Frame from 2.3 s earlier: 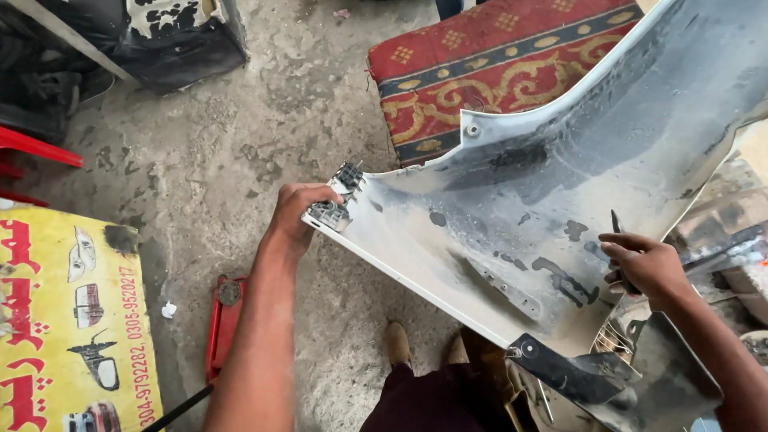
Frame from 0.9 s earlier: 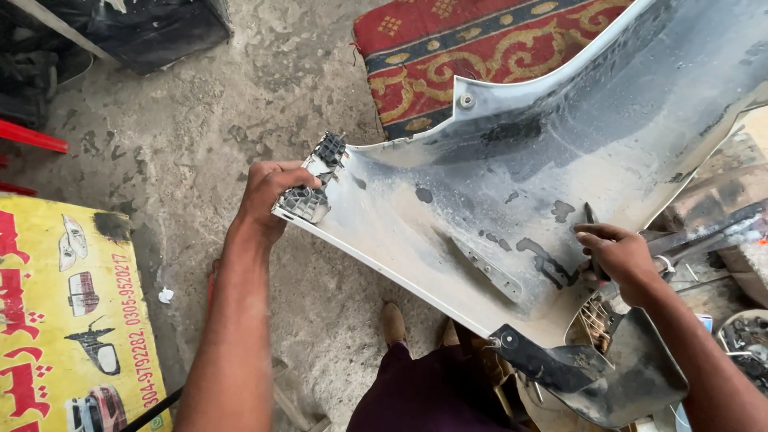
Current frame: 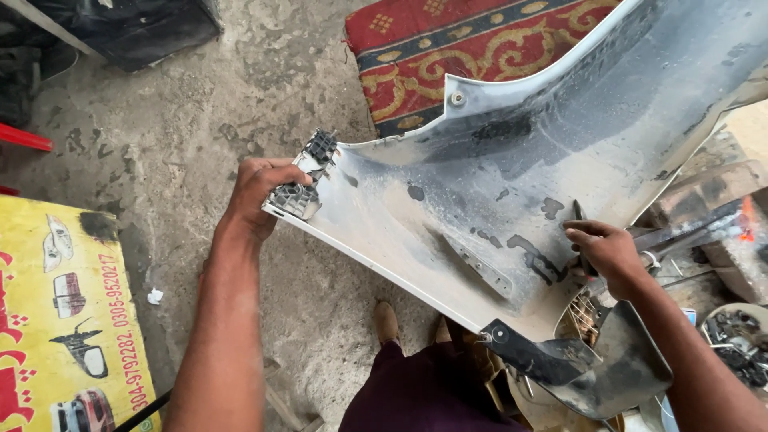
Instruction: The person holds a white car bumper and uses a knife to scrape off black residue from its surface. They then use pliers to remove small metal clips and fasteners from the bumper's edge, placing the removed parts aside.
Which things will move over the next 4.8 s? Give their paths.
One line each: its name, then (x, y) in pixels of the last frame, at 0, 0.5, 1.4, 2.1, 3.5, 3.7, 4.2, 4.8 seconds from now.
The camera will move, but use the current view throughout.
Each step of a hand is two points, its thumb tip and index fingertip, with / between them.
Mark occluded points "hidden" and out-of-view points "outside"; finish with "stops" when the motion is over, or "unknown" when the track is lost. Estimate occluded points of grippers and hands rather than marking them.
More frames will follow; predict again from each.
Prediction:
red-handled needle-nose pliers: (582, 228) (633, 212) outside outside outside outside outside outside
left hand: (311, 181)/(307, 180) (307, 174)/(302, 177) (311, 181)/(307, 176) (309, 179)/(304, 175) (319, 154)/(316, 155) stops
right hand: (567, 233)/(564, 224) (631, 243)/(617, 207) outside outside outside outside outside outside

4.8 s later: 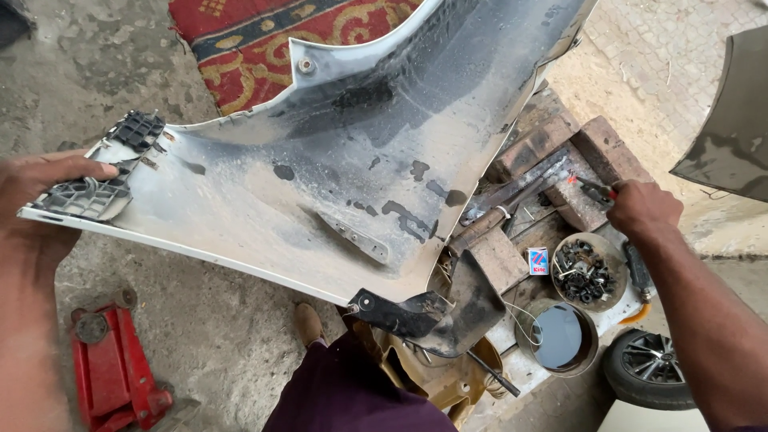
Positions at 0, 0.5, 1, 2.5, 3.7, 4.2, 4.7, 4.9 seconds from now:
right hand: (608, 206)/(611, 207) (612, 211)/(616, 219) (618, 209)/(624, 224) (606, 210)/(604, 223) stops

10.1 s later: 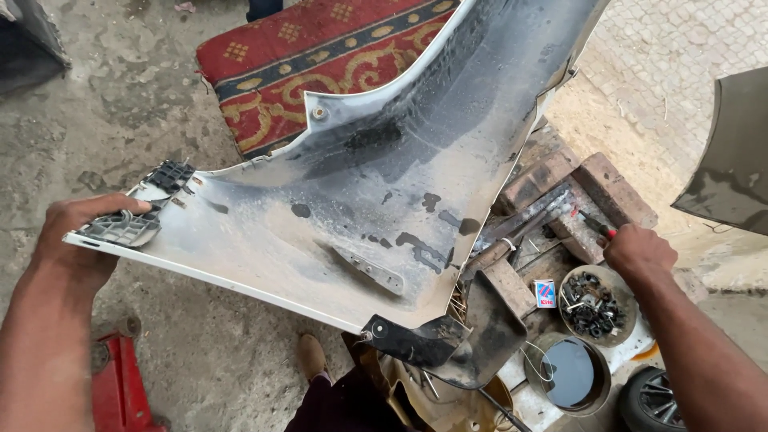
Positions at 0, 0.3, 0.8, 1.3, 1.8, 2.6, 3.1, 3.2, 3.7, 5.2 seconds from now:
white car bumper: (397, 182) (397, 181) (397, 181) (398, 181) (397, 184) (394, 193) (390, 192) (390, 193) (389, 192) (380, 188)
red-handled needle-nose pliers: (602, 228) (603, 228) (602, 227) (601, 228) (600, 231) (599, 233) (600, 232) (600, 233) (601, 232) (511, 149)
left hand: (138, 214)/(137, 204) (138, 215)/(137, 203) (141, 211)/(137, 204) (144, 209)/(134, 210) (138, 208)/(134, 203) (137, 210)/(134, 211) (137, 208)/(133, 210) (139, 208)/(133, 209) (140, 211)/(130, 209) (156, 202)/(158, 197)
right hand: (606, 241)/(616, 260) (608, 240)/(617, 260) (609, 242)/(612, 260) (607, 243)/(610, 263) (606, 248)/(612, 260) (606, 251)/(617, 254) (603, 247)/(615, 265) (607, 249)/(614, 265) (602, 248)/(617, 266) (507, 178)/(520, 183)

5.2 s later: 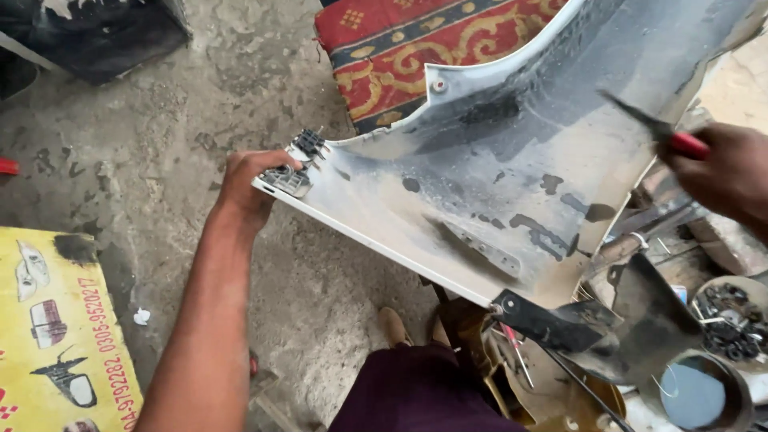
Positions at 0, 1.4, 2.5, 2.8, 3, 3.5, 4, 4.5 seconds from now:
white car bumper: (516, 166) (501, 137) (504, 142) stops
red-handled needle-nose pliers: (662, 132) (377, 182) (372, 186) (372, 189) (369, 191) (370, 188) stops
left hand: (302, 163)/(301, 159) (300, 163)/(299, 162) (292, 178)/(290, 172) (288, 182)/(287, 176) (289, 182)/(288, 175) (288, 183)/(287, 177) stops
right hand: (651, 167)/(668, 173) (396, 192)/(405, 176) (390, 193)/(401, 182) (389, 194)/(401, 185) (387, 198)/(398, 189) (387, 197)/(398, 188) (388, 196)/(393, 191) (397, 190)/(390, 187)

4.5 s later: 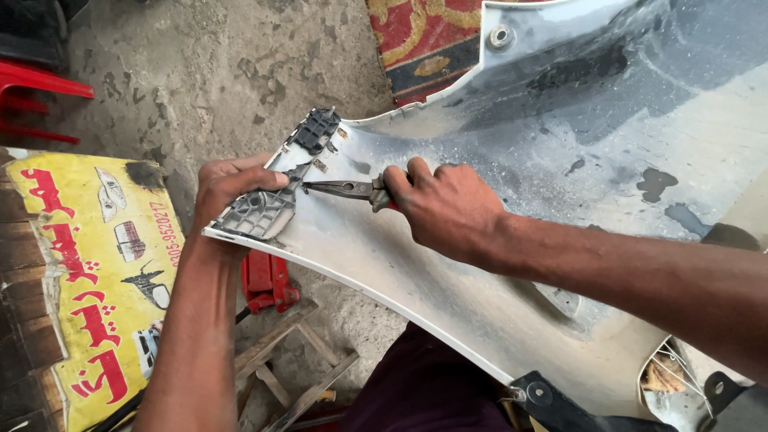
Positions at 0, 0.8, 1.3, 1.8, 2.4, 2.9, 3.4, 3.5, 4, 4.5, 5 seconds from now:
right hand: (417, 198)/(408, 192) (418, 197)/(407, 187) (418, 196)/(406, 183) (409, 184)/(408, 173) (408, 182)/(404, 164) (407, 188)/(406, 169) (402, 194)/(407, 176) (401, 195)/(408, 179) (399, 193)/(409, 185) (409, 197)/(406, 180) (416, 198)/(396, 169)

